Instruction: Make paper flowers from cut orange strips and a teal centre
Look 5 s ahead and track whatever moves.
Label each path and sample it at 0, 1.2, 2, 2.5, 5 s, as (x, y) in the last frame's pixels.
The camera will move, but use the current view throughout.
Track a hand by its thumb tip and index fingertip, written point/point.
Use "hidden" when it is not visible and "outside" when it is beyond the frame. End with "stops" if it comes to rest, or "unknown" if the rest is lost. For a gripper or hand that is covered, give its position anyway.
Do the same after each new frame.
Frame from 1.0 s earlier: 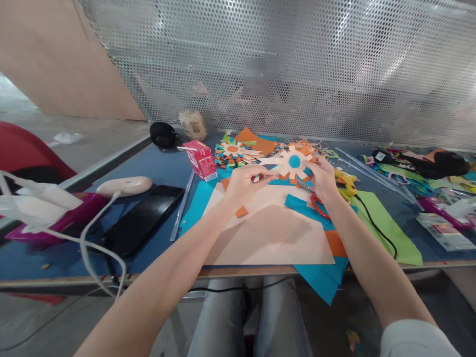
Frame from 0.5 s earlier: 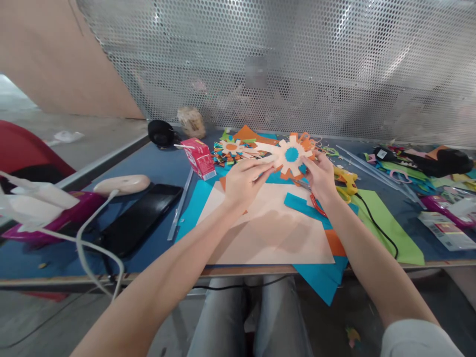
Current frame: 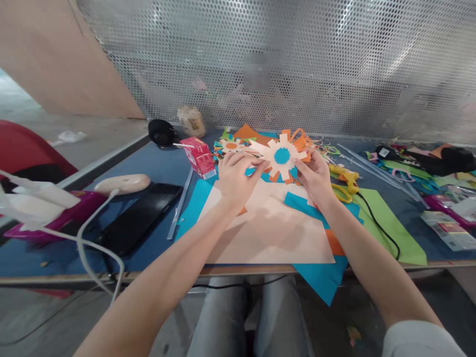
peach and orange paper flower with teal centre: (282, 156) (312, 148) (295, 150) (295, 151) (308, 148)
left hand: (266, 164)/(262, 165) (259, 153)/(258, 157) (273, 170)/(272, 165) (271, 169)/(271, 170) (284, 185)/(286, 175)
right hand: (295, 159)/(303, 155) (319, 151)/(324, 151) (303, 155)/(306, 152) (303, 156)/(308, 152) (317, 152)/(322, 150)

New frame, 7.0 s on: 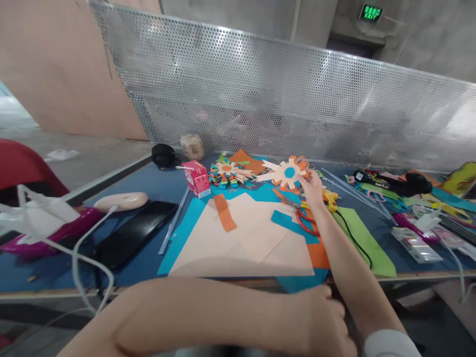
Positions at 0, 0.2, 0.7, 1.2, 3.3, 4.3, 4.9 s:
peach and orange paper flower with teal centre: (289, 173) (288, 173) (267, 187) (261, 194) (256, 219) stops
yellow hot glue gun: (329, 197) (329, 197) (329, 197) (329, 197) (323, 193) (320, 168) (314, 166)
right hand: (298, 174)/(303, 171) (296, 175)/(301, 169) (276, 185)/(282, 176) (268, 193)/(276, 182) (318, 198)/(331, 196) (313, 178)/(327, 172) (307, 179)/(321, 171)

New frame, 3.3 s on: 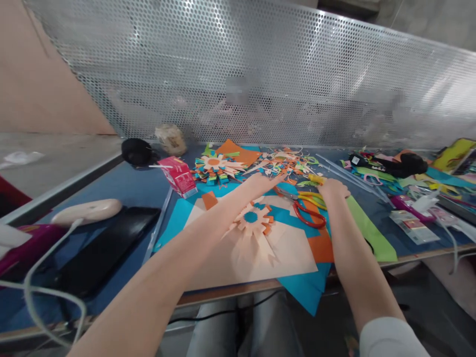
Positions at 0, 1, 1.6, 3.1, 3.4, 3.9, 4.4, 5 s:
yellow hot glue gun: (320, 181) (317, 156) (311, 154) (270, 164) stops
orange paper strip: (282, 191) (278, 181) hidden (220, 199) (219, 197) (224, 197) stops
right hand: (315, 187)/(328, 184) (309, 167)/(325, 160) (304, 168)/(318, 159) (276, 179)/(283, 163) (277, 178)/(283, 163) (278, 178)/(280, 164) (280, 178)/(281, 164) (280, 177)/(284, 163)

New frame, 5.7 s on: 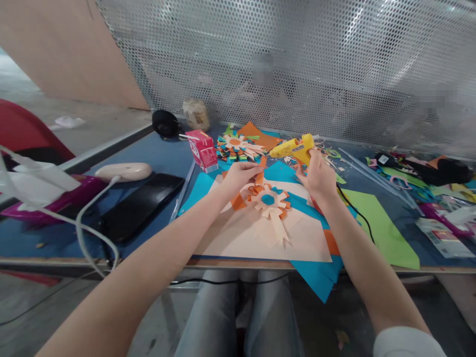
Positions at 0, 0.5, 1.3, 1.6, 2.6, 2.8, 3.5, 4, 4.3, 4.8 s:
peach and orange paper flower with teal centre: (268, 199) (268, 199) (268, 200) (268, 200) (272, 190) (284, 172) (293, 155) (286, 160) stops
yellow hot glue gun: (295, 149) (296, 149) (331, 178) stops
orange paper strip: (261, 168) (261, 166) (261, 157) (257, 158) (244, 152) (238, 146) (250, 159) (252, 161) stops
left hand: (266, 169)/(262, 171) (265, 168)/(263, 168) (254, 162)/(259, 161) (254, 163)/(255, 158) (254, 154)/(252, 149) (250, 148)/(248, 145) (260, 162)/(253, 154) (262, 162)/(253, 154) (264, 162)/(257, 153) (266, 164)/(261, 152)
right hand: (301, 166)/(305, 152) (302, 167)/(307, 152) (274, 194)/(277, 186) (275, 203)/(275, 187) (286, 185)/(289, 182) (297, 170)/(301, 167) (302, 158)/(308, 159) (290, 167)/(300, 160) stops

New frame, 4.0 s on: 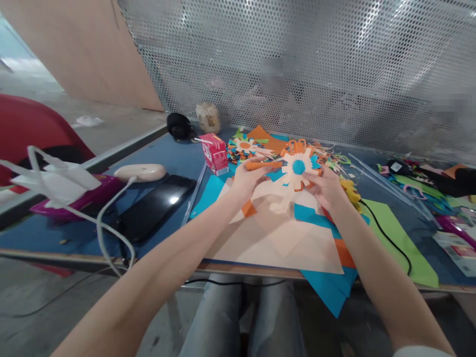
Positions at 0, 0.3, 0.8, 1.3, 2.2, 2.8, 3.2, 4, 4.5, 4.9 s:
peach and orange paper flower with teal centre: (298, 167) (297, 168) (297, 167) (297, 168) (295, 169) (294, 169) (292, 170) (299, 165) (291, 177) (287, 180)
orange paper strip: (263, 166) (265, 165) (266, 166) (266, 168) (265, 170) (266, 170) (264, 170) (266, 160) (275, 160) (270, 164)
left hand: (272, 168)/(263, 159) (275, 168)/(269, 158) (278, 169)/(272, 157) (279, 170)/(273, 156) (283, 173)/(274, 158) (283, 173)/(273, 157) (281, 172)/(272, 156) (278, 165)/(267, 148) (279, 169)/(275, 166) (281, 174)/(275, 170)
right hand: (301, 174)/(311, 166) (302, 174)/(312, 165) (302, 175)/(311, 164) (302, 174)/(312, 164) (300, 175)/(310, 162) (298, 175)/(310, 162) (296, 176)/(308, 165) (304, 169)/(313, 165) (302, 188)/(293, 191) (298, 191)/(288, 195)

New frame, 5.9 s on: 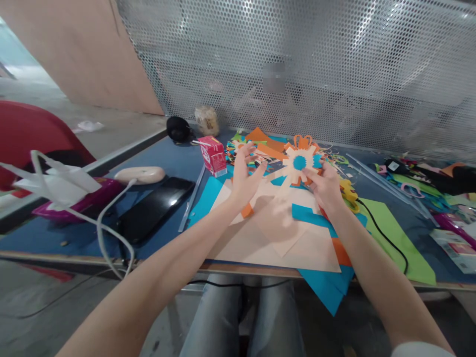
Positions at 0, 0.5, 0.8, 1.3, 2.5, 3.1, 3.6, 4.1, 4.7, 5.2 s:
peach and orange paper flower with teal centre: (299, 163) (298, 163) (294, 165) (293, 166) (285, 182) (280, 179) (282, 183) (281, 171) stops
yellow hot glue gun: (347, 188) (347, 188) (347, 188) (347, 188) (347, 188) (347, 188) (347, 188) (347, 188) (336, 179) (366, 146)
orange paper strip: (272, 153) (273, 155) (275, 159) (273, 163) hidden hidden hidden hidden hidden hidden
left hand: (266, 161)/(258, 144) (279, 171)/(267, 143) (278, 172)/(273, 153) (281, 175)/(276, 156) (272, 165)/(276, 165) (274, 168)/(269, 168) (279, 174)/(273, 175) (268, 167)/(265, 169) stops
right hand: (303, 170)/(314, 161) (302, 169)/(313, 162) (299, 172)/(309, 164) (298, 172)/(306, 165) (297, 181)/(295, 188) (285, 188)/(283, 180) (286, 191)/(274, 188) (319, 169)/(328, 160) (333, 184)/(350, 179) (348, 163)/(372, 158)

